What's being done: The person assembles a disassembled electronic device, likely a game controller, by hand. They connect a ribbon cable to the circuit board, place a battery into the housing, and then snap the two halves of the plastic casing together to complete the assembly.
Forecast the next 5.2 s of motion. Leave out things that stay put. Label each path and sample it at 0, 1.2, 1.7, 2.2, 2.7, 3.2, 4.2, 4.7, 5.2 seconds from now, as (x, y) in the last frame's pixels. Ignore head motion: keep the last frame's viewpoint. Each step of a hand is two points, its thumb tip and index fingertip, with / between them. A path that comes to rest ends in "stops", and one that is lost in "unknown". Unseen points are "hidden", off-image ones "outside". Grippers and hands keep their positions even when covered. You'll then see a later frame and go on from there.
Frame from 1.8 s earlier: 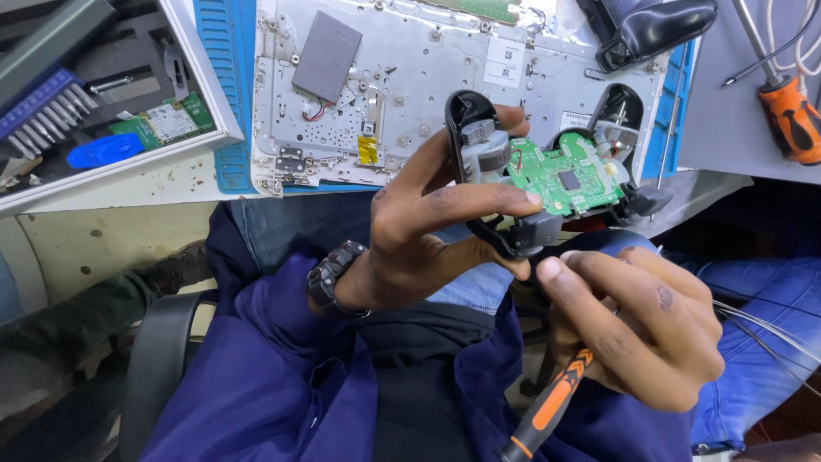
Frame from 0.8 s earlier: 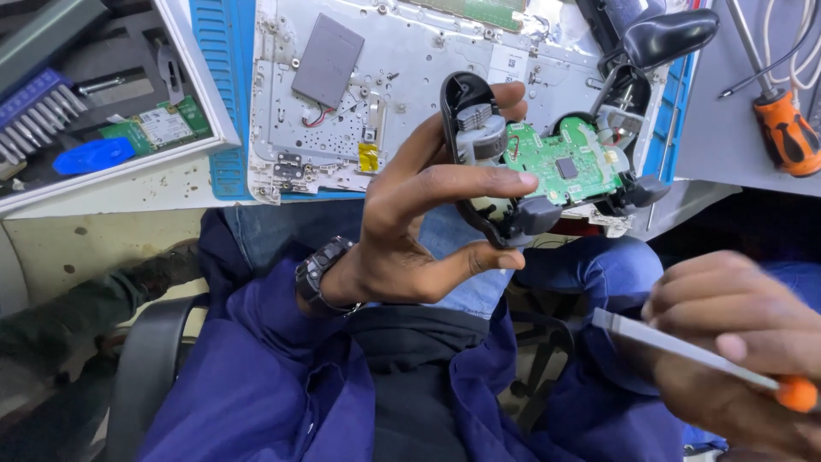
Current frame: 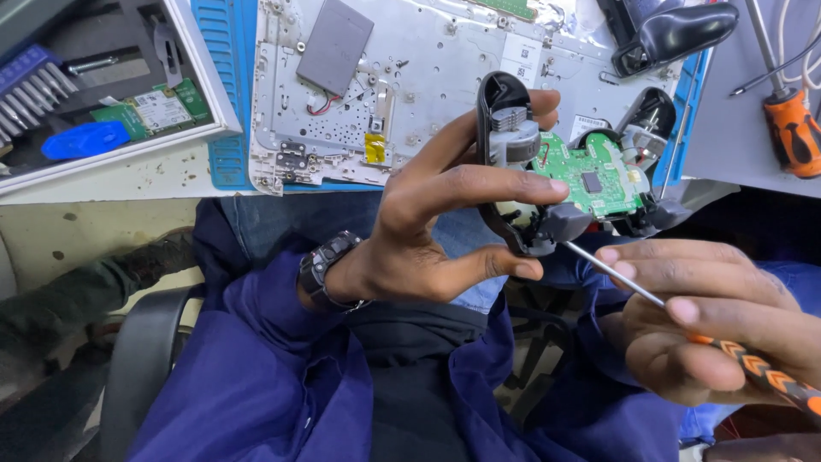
opened black game controller with green circuit board: (584, 177) (593, 187) (596, 227) (521, 238) (485, 245) (494, 259) (493, 262) (499, 266) (513, 275)
slim orange and black screwdriver: (712, 341) (742, 335) (732, 320) (722, 304) (680, 297) (656, 295) (634, 288) (632, 286) (688, 261)
left hand: (543, 270)/(549, 188) (555, 279)/(561, 227) (497, 281)/(516, 89) (468, 140)/(536, 117) (463, 147)/(546, 144) (491, 167)/(555, 181) (493, 170)/(555, 190) (493, 180)/(536, 169) (491, 185)/(540, 181)
right hand: (716, 378)/(678, 314) (815, 420)/(749, 327) unknown

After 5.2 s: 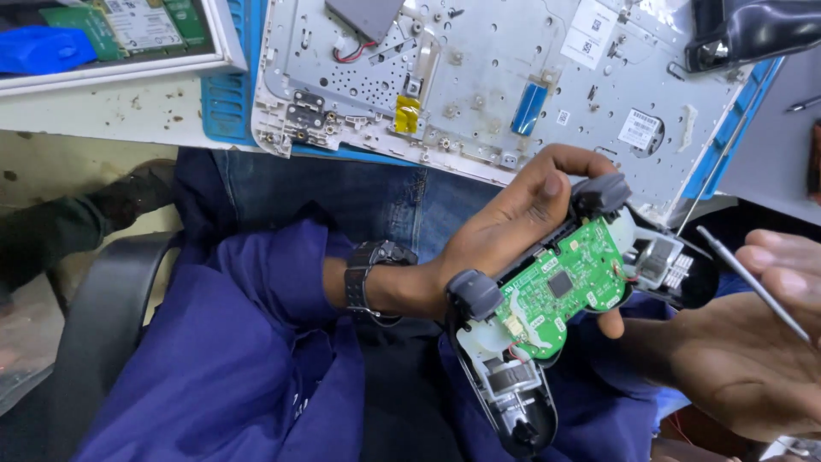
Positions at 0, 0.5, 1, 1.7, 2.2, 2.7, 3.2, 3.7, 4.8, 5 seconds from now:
opened black game controller with green circuit board: (563, 286) (554, 293) (594, 317) (591, 321) (622, 333) (598, 300) (604, 299) (600, 302) (585, 311) (583, 312)
slim orange and black screwdriver: (767, 298) (747, 323) (795, 302) (794, 292) (794, 235) outside (710, 168) (634, 94) stops
left hand: (561, 181)/(609, 181) (548, 189)/(592, 199) (593, 237)/(621, 206) (575, 226)/(593, 206) (601, 264)/(648, 209) (586, 223)/(621, 178) (584, 233)/(613, 181) (598, 238)/(634, 191) (598, 251)/(637, 214) (599, 252)/(639, 208)
right hand: (660, 342)/(803, 340) (657, 313)/(704, 224) (806, 305)/(731, 241) (682, 329)/outside outside/(796, 243) outside/(811, 237) outside/(782, 218) (705, 117)/(709, 105) (642, 272)/(674, 260) (637, 275)/(684, 267)

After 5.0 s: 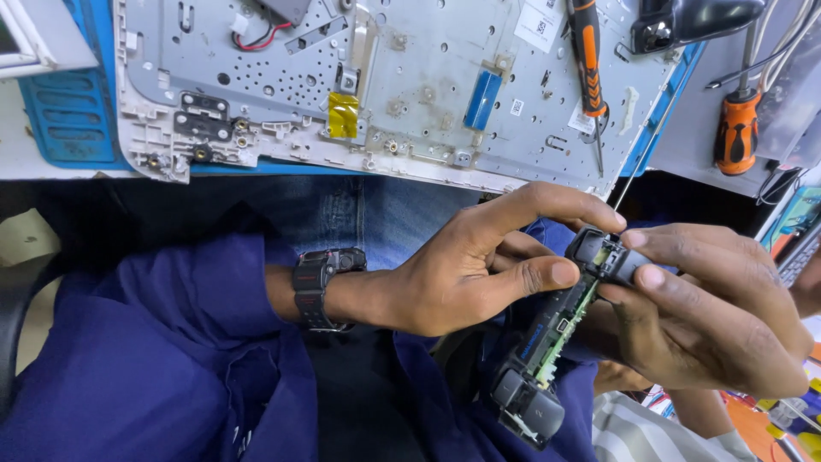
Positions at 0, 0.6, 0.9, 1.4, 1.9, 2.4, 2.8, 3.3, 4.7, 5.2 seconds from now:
opened black game controller with green circuit board: (558, 329) (551, 336) (555, 331) (549, 330) (550, 324) (560, 326) (557, 322) (562, 311) (554, 294) (556, 301)
left hand: (576, 270)/(613, 220) (573, 277)/(612, 252) (576, 277)/(617, 230) (574, 273)/(612, 237) (573, 270)/(610, 222) (572, 269)/(611, 219) (575, 262)/(611, 224) (573, 247)/(607, 212) (568, 220)/(601, 185) (567, 226)/(598, 188)
right hand: (605, 283)/(654, 276) (605, 297)/(641, 274) (594, 294)/(641, 278) (604, 291)/(649, 275) (609, 278)/(654, 271) (606, 278)/(645, 264) (636, 268)/(639, 267) (640, 251)/(668, 268) (634, 284)/(655, 258) (652, 281)/(657, 256)

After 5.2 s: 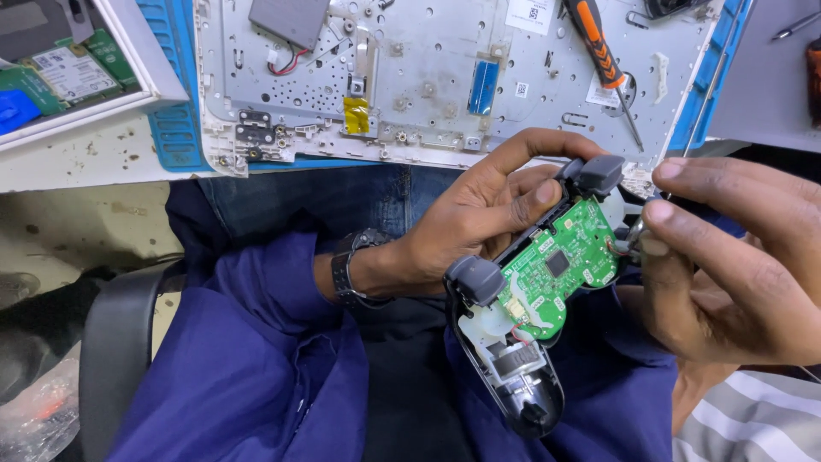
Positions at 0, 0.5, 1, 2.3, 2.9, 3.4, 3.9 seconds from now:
opened black game controller with green circuit board: (559, 266) (562, 290) (556, 262) (576, 284) (570, 281) (571, 268) (567, 267)
left hand: (556, 188)/(596, 153) (571, 209)/(607, 180) (541, 182)/(571, 134) (559, 206)/(600, 179) (570, 207)/(597, 180) (567, 214)/(600, 168) (551, 211)/(585, 155)
right hand: (659, 238)/(662, 212) (676, 231)/(670, 217) (695, 232)/(682, 180) (666, 164)/(626, 154) (666, 164)/(631, 155) (665, 151)/(628, 142) (654, 149)/(619, 140)

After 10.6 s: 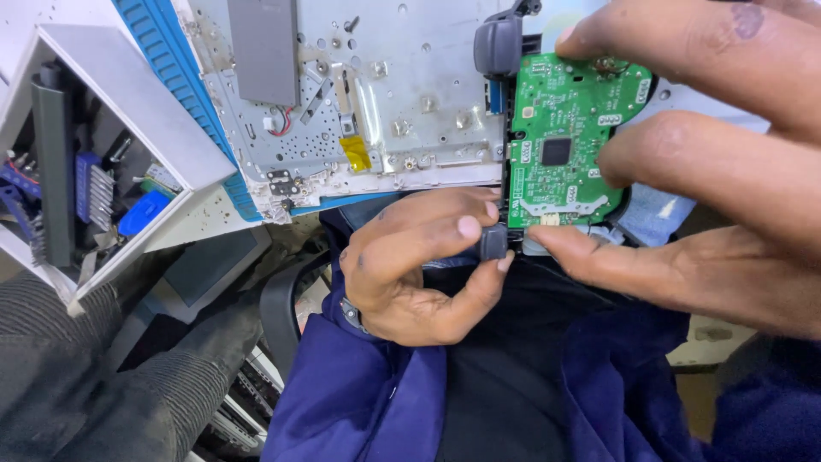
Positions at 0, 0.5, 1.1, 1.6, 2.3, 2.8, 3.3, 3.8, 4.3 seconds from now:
opened black game controller with green circuit board: (564, 150) (577, 153) (561, 161) (622, 153) (572, 318) (565, 327) (650, 315) (626, 329) (631, 333)
left hand: (500, 248)/(465, 225) (519, 248)/(493, 206) (518, 273)/(455, 210) (513, 328)/(507, 274) (442, 335)/(478, 264) (430, 298)/(449, 262) (440, 402)/(470, 292) (442, 406)/(489, 332) (437, 416)/(478, 349)

